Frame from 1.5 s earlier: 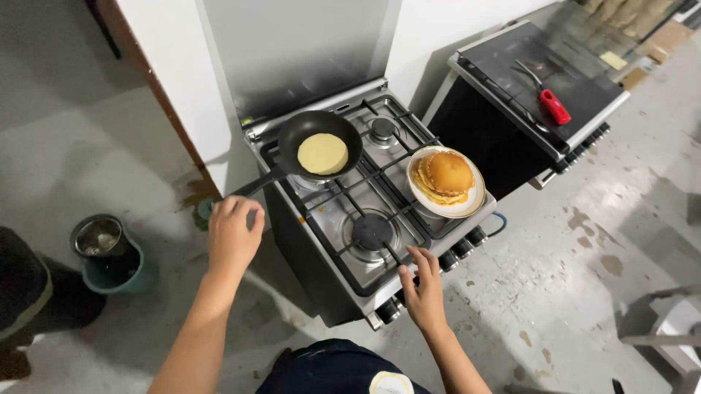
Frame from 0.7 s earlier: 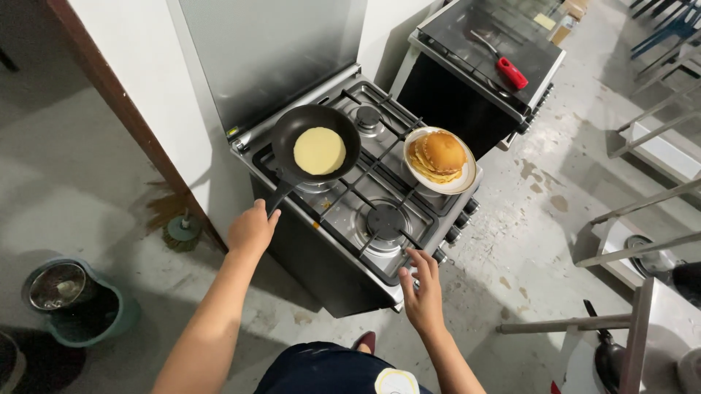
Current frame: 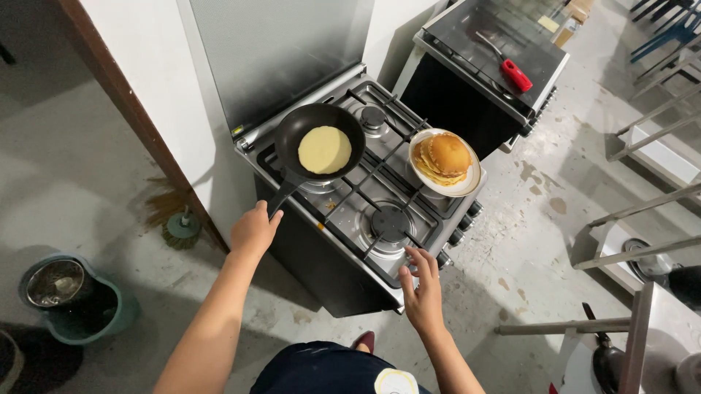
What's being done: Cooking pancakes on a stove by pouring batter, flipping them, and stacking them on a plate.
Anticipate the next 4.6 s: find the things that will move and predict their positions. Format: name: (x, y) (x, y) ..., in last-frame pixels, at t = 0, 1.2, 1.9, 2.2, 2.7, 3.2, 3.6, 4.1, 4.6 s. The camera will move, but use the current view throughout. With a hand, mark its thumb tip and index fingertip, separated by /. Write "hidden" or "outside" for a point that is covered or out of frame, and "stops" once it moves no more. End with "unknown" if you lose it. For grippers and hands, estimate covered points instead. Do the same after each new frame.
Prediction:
left hand: (279, 212)/(264, 215) (278, 212)/(264, 215) (283, 215)/(263, 217) (282, 209)/(263, 218) (283, 204)/(265, 209) (288, 196)/(272, 202) (287, 196)/(273, 202) (280, 201)/(266, 213) (280, 208)/(266, 215)

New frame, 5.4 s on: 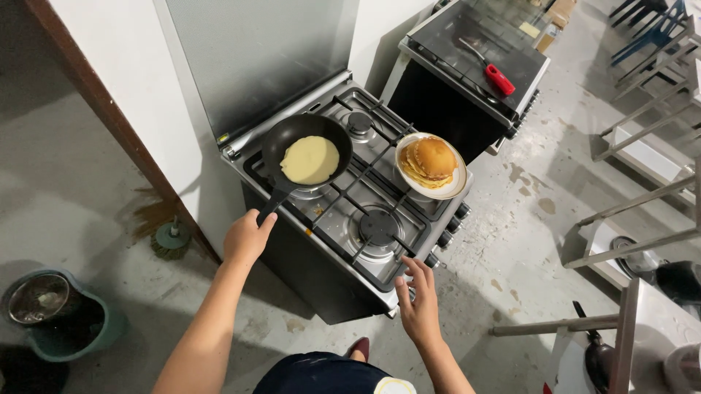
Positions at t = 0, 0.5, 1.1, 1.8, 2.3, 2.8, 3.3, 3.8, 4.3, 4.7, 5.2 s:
black frying pan: (306, 152) (304, 153) (301, 178) stops
single pancake: (310, 160) (305, 161) (305, 185) stops
left hand: (273, 215)/(261, 226) (269, 209)/(254, 212) (259, 204)/(237, 194) (289, 367)/(286, 366) (336, 380)/(338, 367) (423, 374)/(422, 364) outside/(388, 392) (450, 391)/(440, 375) outside outside outside
right hand: (397, 278)/(401, 259) (400, 277)/(405, 258) (408, 285)/(412, 265) (488, 340)/(489, 319) outside/(549, 379) (559, 390)/(567, 376) outside/(562, 393) outside/(558, 392) outside stops

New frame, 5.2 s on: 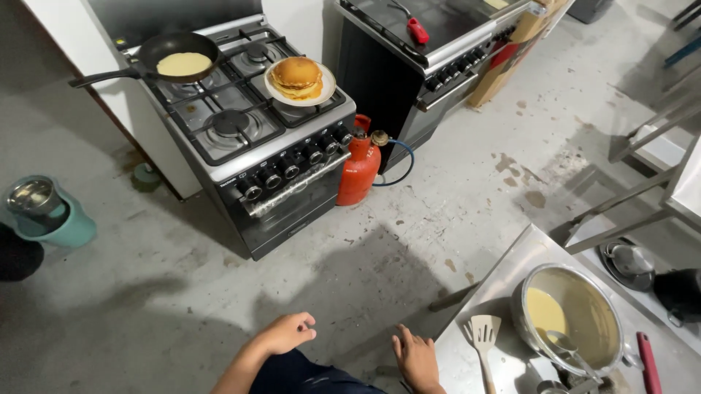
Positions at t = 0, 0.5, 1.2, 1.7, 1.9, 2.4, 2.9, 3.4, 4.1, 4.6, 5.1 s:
cream slotted spatula with wooden handle: (486, 367) (486, 367) (486, 367) (486, 367) (486, 367) (486, 367) (486, 367) (486, 367) (486, 367) (481, 382) (470, 355)
left hand: (314, 335)/(312, 324) (304, 342)/(303, 331) (308, 341)/(307, 330) (307, 334)/(307, 324) (304, 332)/(304, 321) (293, 339)/(297, 326) (307, 330)/(310, 318) (309, 332)/(311, 321) (319, 331)/(320, 320) (327, 332)/(327, 321) (315, 327)/(316, 317)
right hand: (395, 339)/(400, 326) (394, 341)/(399, 326) (392, 338)/(398, 324) (392, 339)/(398, 324) (393, 338)/(399, 324) (385, 337)/(393, 325) (386, 338)/(394, 326) (387, 338)/(394, 326) (408, 338)/(412, 321) outside/(486, 387) (471, 384)/(482, 361)

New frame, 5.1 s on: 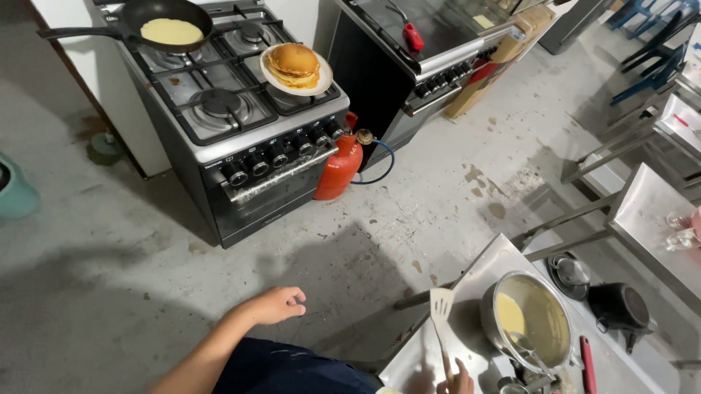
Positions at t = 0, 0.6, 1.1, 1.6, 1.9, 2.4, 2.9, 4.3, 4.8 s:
black frying pan: (165, 24) (165, 24) (165, 24) (165, 24) (165, 24) (165, 24) outside (171, 2) outside
cream slotted spatula with wooden handle: (444, 345) (150, 164) outside outside outside outside outside outside outside
left hand: (303, 311)/(303, 302) (217, 235)/(229, 228) (111, 170)/(121, 177) (78, 102)/(83, 101) (79, 46)/(88, 46) outside (83, 4)/(95, 23) (99, 29)/(105, 38) (94, 24)/(99, 33)
right hand: (442, 373)/(453, 351) (238, 230)/(242, 198) (106, 180)/(100, 143) (89, 126)/(91, 120) (122, 69)/(118, 71) (213, 28)/(215, 32) (180, 19)/(198, 23) outside outside

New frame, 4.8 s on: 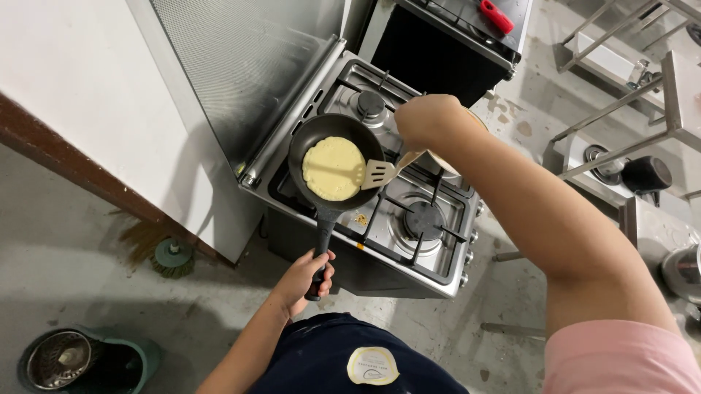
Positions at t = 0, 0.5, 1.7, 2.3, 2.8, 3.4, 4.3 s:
single pancake: (333, 169) (333, 169) (325, 168) (336, 124) (351, 175) stops
cream slotted spatula with wooden handle: (406, 160) (404, 174) (363, 187) (379, 162) (395, 157) (366, 192) (361, 188)
left hand: (325, 255)/(331, 259) (323, 252)/(330, 256) (317, 249)/(321, 253) (315, 248)/(320, 252) stops
right hand: (411, 150)/(416, 137) (436, 162)/(438, 163) (399, 207)/(397, 217) (407, 203)/(413, 191) (421, 208)/(426, 196) (405, 211)/(392, 198) (393, 204)/(382, 196)

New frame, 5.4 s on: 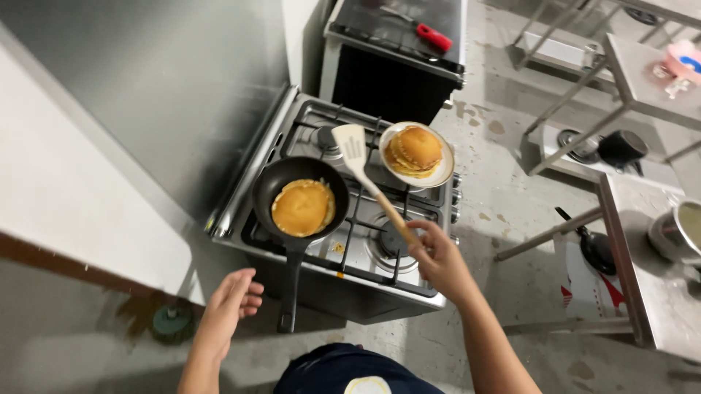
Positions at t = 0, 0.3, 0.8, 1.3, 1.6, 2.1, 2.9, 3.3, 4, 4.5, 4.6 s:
cream slotted spatula with wooden handle: (378, 194) (360, 198) (341, 194) (354, 201) (364, 205) stops
left hand: (246, 279)/(256, 274) (248, 291)/(252, 279) (209, 318)/(213, 301) (246, 326)/(248, 310) (249, 316)/(252, 301) (257, 313)/(260, 298) (256, 316)/(260, 301) (256, 317)/(260, 302) stops
right hand: (410, 246)/(408, 226) (396, 248)/(393, 229) (378, 242)/(375, 222) (387, 249)/(386, 231) (398, 257)/(397, 237) stops

